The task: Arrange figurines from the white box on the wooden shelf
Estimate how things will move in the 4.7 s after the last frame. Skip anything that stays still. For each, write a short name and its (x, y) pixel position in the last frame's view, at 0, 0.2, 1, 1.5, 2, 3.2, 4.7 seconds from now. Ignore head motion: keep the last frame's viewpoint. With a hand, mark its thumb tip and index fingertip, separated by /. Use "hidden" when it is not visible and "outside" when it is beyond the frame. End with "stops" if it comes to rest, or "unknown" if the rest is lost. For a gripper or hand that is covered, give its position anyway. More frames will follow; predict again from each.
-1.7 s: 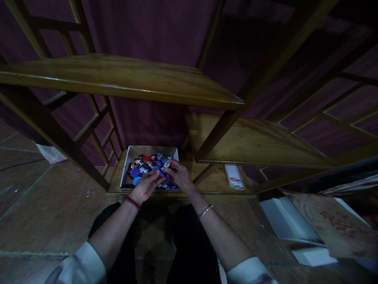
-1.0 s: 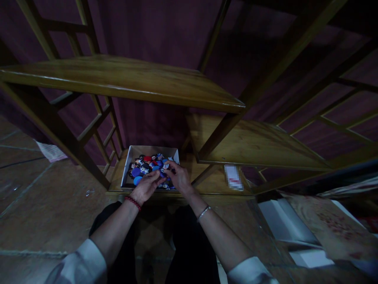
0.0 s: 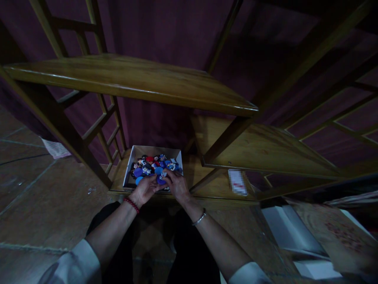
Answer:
small figurine with purple base: (162, 178) (161, 179) (163, 177) (166, 178) (171, 183) (181, 197) (161, 194)
left hand: (158, 176)/(159, 176) (157, 176)/(159, 175) (159, 175)/(160, 175) (161, 178)/(163, 178) (165, 182)/(168, 184) (173, 198)/(178, 200) (158, 193)/(158, 193)
right hand: (164, 178)/(161, 172) (163, 179)/(159, 173) (166, 177)/(162, 168) (168, 179)/(165, 171) (175, 185)/(171, 174) (185, 198)/(180, 184) (162, 192)/(159, 184)

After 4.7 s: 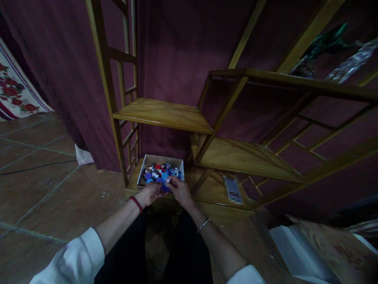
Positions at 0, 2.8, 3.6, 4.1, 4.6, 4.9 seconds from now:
small figurine with purple base: (167, 185) (179, 171) (179, 172) stops
right hand: (168, 184)/(166, 179) (179, 170)/(181, 168) (179, 171)/(180, 169) stops

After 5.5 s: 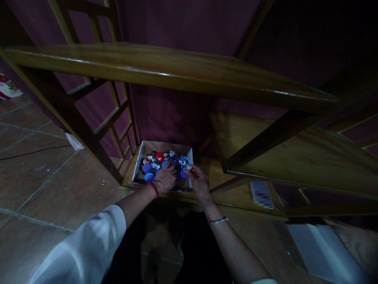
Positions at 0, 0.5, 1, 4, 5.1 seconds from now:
small figurine with purple base: (186, 171) (185, 173) (181, 177) stops
left hand: (177, 180)/(182, 173) (176, 174)/(179, 170) (178, 183)/(179, 176) (176, 181)/(178, 180) (176, 180)/(178, 180)
right hand: (187, 171)/(188, 167) (184, 173)/(185, 169) (181, 177)/(180, 174) (182, 179)/(180, 179) (182, 178)/(181, 181)

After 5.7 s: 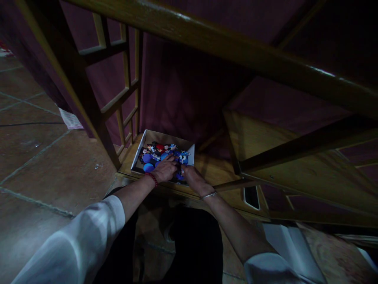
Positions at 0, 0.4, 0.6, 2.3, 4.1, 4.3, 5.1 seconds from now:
small figurine with purple base: (181, 174) (181, 173) (181, 173) (181, 174) (185, 177) (185, 176) (187, 168)
right hand: (183, 172)/(180, 172) (183, 172)/(179, 171) (182, 172)/(179, 172) (182, 174)/(178, 171) (188, 179)/(183, 177) (189, 181)/(182, 175) (188, 171)/(186, 167)

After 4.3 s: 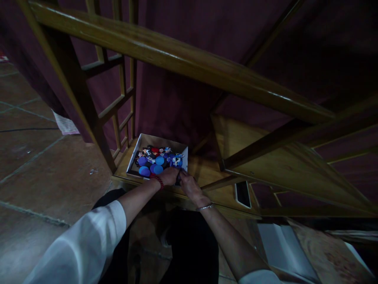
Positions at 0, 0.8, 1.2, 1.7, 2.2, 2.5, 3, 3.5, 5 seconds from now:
small figurine with purple base: (179, 177) (180, 170) (180, 164) (182, 161) (181, 161) (181, 162) (182, 163) (182, 163) (179, 171)
left hand: (174, 178)/(179, 178) (175, 173)/(179, 168) (174, 167)/(177, 162) (176, 163)/(177, 159) (176, 162)/(177, 158) (177, 163)/(178, 159) (177, 164)/(177, 162) (177, 164)/(176, 164) (178, 171)/(174, 171)
right hand: (183, 181)/(176, 177) (181, 171)/(179, 168) (182, 165)/(182, 161) (184, 163)/(183, 160) (182, 163)/(182, 159) (183, 163)/(182, 158) (183, 164)/(183, 159) (182, 164)/(181, 159) (181, 170)/(178, 166)

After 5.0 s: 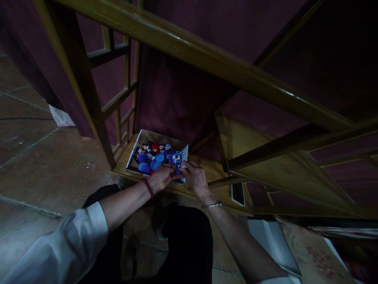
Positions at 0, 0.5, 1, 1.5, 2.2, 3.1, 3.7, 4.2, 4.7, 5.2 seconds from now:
small figurine with purple base: (180, 170) (178, 169) (181, 167) (185, 172) (191, 177) (189, 181) (196, 187) (208, 201) (223, 206) (273, 217)
left hand: (179, 170)/(175, 169) (175, 170)/(174, 168) (180, 167)/(179, 167) (185, 172)/(179, 173) (186, 177)/(189, 177) (183, 182)/(184, 182) (193, 190)/(196, 193) (202, 200)/(209, 207) (214, 203)/(224, 210) (266, 216)/(279, 221)
right hand: (182, 169)/(179, 164) (180, 169)/(177, 163) (183, 167)/(181, 160) (186, 170)/(181, 165) (193, 178)/(190, 167) (191, 183)/(188, 175) (199, 192)/(194, 179) (211, 202)/(202, 200) (227, 209)/(217, 205) (282, 226)/(263, 204)

